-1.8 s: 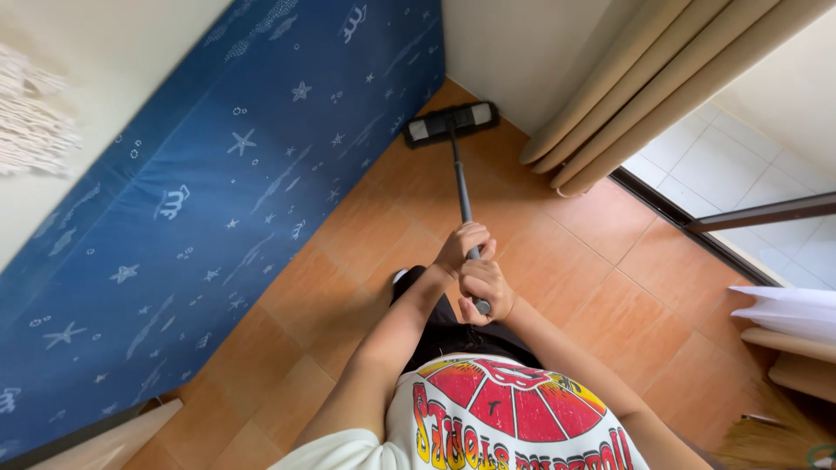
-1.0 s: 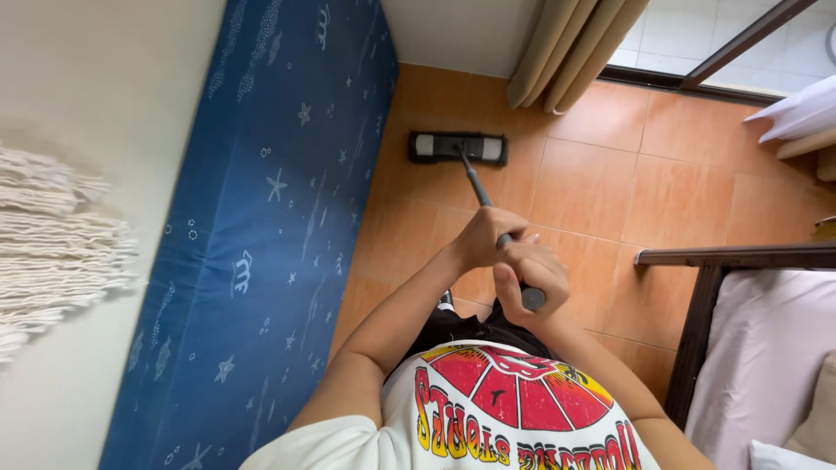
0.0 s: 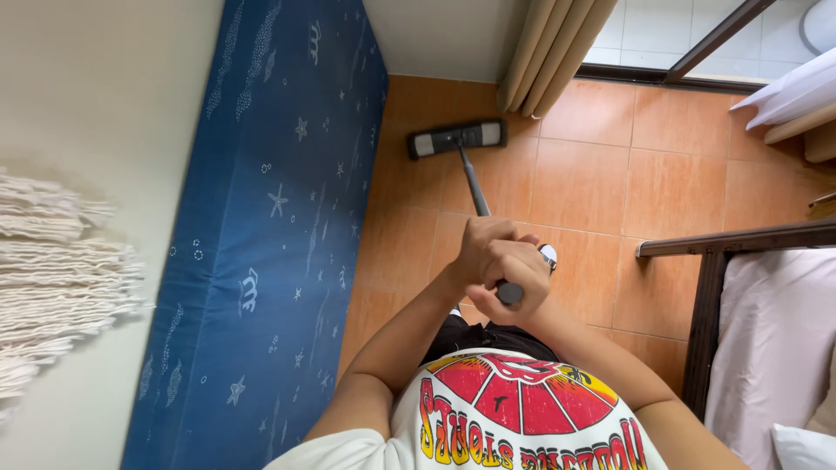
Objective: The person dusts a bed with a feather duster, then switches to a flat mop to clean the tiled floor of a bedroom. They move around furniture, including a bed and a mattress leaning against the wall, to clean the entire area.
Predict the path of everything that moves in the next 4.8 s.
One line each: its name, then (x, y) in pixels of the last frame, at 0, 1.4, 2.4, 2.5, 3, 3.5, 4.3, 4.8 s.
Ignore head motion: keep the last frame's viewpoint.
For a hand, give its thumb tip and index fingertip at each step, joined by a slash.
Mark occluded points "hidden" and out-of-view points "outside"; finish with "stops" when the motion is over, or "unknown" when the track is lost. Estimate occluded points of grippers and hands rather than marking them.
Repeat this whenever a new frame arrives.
flat mop with gray handle: (457, 138) (481, 132) (497, 101) (492, 100) (488, 102) (489, 106) (479, 100) (479, 130)
left hand: (536, 239)/(501, 245) (529, 260)/(523, 250) (527, 223)/(516, 212) (523, 216)/(512, 206) (524, 217)/(510, 208) (539, 209)/(511, 214) (530, 212)/(511, 220) (543, 235)/(526, 236)
right hand: (467, 283)/(495, 284) (500, 250)/(507, 269) (509, 214)/(509, 227) (508, 210)/(507, 220) (510, 211)/(510, 224) (504, 221)/(504, 233) (497, 228)/(499, 235) (511, 247)/(516, 260)

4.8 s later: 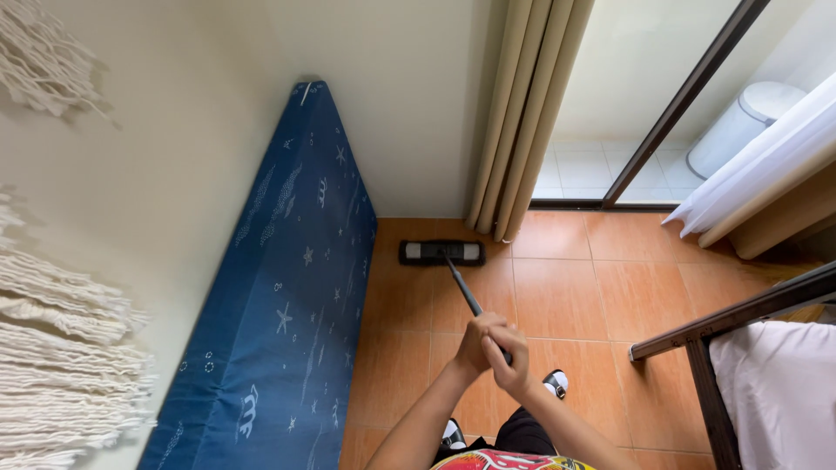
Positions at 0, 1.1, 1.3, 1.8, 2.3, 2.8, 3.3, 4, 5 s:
flat mop with gray handle: (443, 252) (440, 254) (439, 250) (437, 283) (458, 380) (460, 435) (446, 446) outside outside
left hand: (514, 329)/(501, 333) (512, 348)/(500, 343) (505, 335)/(495, 331) (496, 357)/(491, 354) outside outside outside outside outside
right hand: (487, 338)/(495, 350) (484, 335)/(490, 347) (476, 329)/(481, 339) (459, 357)/(468, 366) outside outside outside outside outside

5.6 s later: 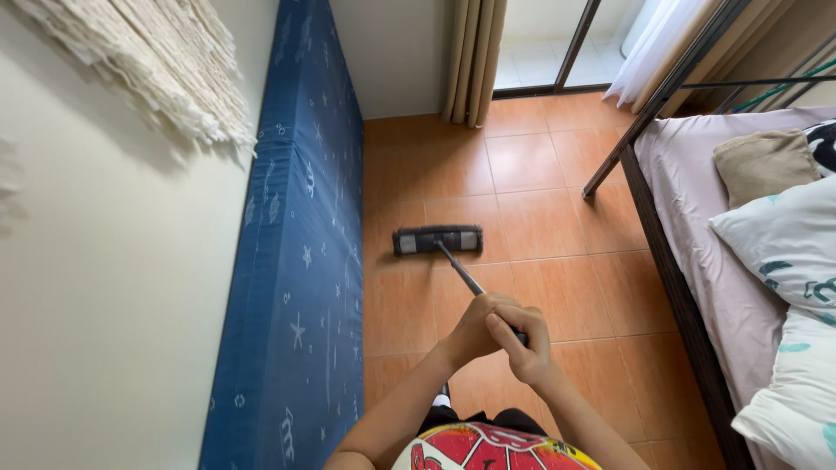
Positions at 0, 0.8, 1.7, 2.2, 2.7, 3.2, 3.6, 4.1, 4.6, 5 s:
flat mop with gray handle: (438, 242) (520, 345) outside outside outside outside outside outside outside outside
left hand: (522, 328)/(512, 326) (622, 434)/(613, 431) outside outside outside outside outside outside outside outside
right hand: (494, 316)/(500, 333) (616, 459)/(617, 466) outside outside outside outside outside unknown

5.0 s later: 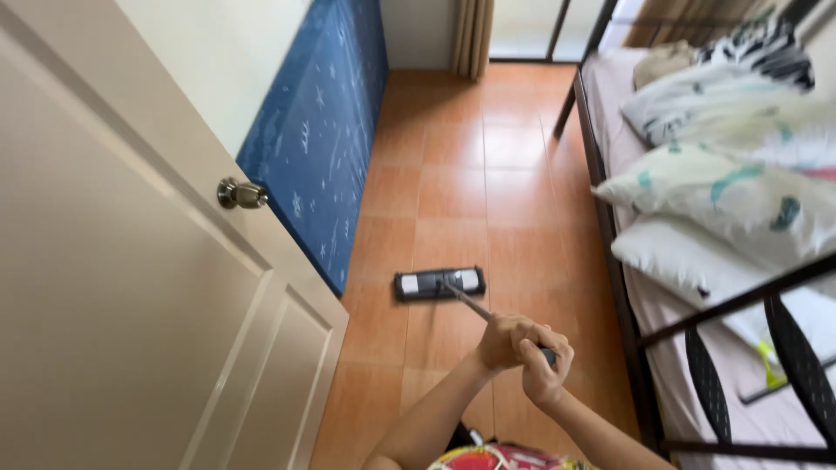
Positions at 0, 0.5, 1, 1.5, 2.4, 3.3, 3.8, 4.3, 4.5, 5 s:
flat mop with gray handle: (440, 283) (435, 291) (441, 293) (401, 306) (310, 390) (275, 390) (311, 348) (349, 338) (353, 348) (360, 411)
left hand: (546, 329)/(535, 334) (528, 341)/(518, 345) (513, 379)/(492, 393) (483, 403)/(461, 411) outside outside outside (395, 447)/outside (426, 453)/outside outside
right hand: (521, 336)/(524, 345) (496, 366)/(508, 370) (482, 419)/(492, 422) (443, 412)/(446, 413) outside outside outside outside outside outside

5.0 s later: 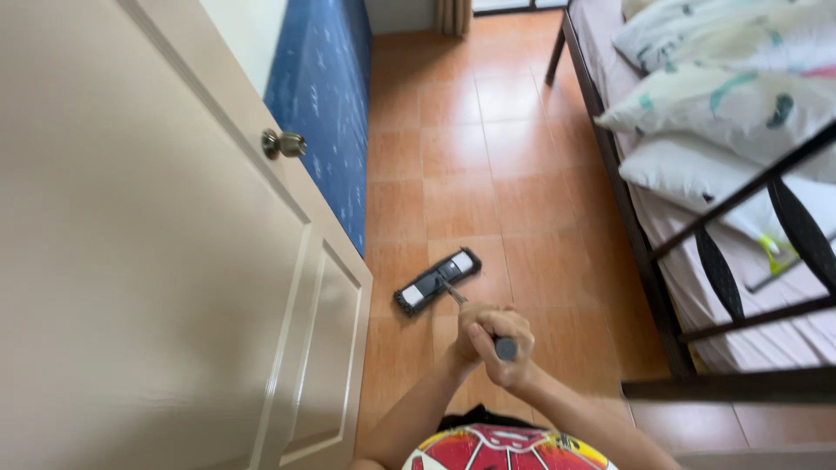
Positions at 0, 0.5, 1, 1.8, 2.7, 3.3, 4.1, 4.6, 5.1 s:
flat mop with gray handle: (438, 281) (432, 229) (425, 179) (400, 51) outside outside outside outside outside
left hand: (516, 318)/(505, 327) (521, 286)/(506, 299) (503, 255)/(494, 262) (437, 113)/(423, 122) outside/(428, 4) outside outside outside outside
right hand: (476, 327)/(486, 337) (492, 299)/(500, 314) (483, 261)/(481, 264) (407, 96)/(411, 105) outside outside outside outside outside

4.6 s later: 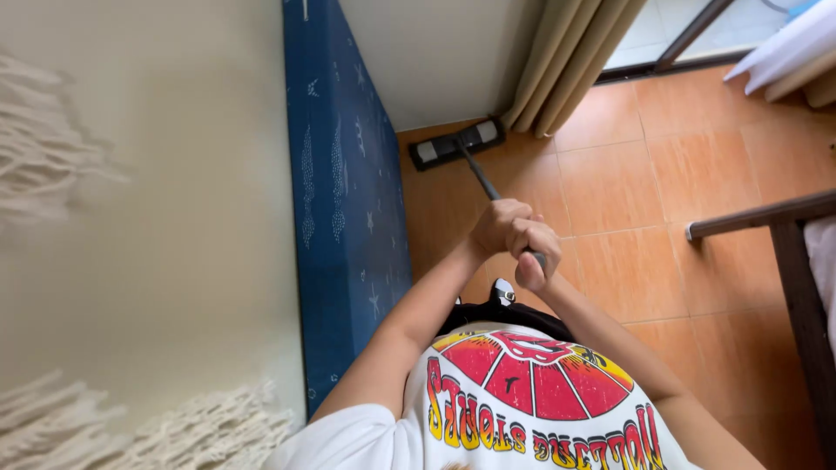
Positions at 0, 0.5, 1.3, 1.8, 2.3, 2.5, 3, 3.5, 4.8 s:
flat mop with gray handle: (457, 144) (455, 113) (503, 206) (553, 286) (516, 452) (497, 430) outside outside outside
left hand: (539, 213)/(521, 222) (517, 260)/(500, 265) (582, 326)/(560, 326) (608, 393)/(592, 387) outside outside outside outside outside
right hand: (525, 255)/(519, 255) (488, 306)/(496, 298) (558, 356)/(569, 365) (594, 438)/(616, 450) outside outside outside outside outside

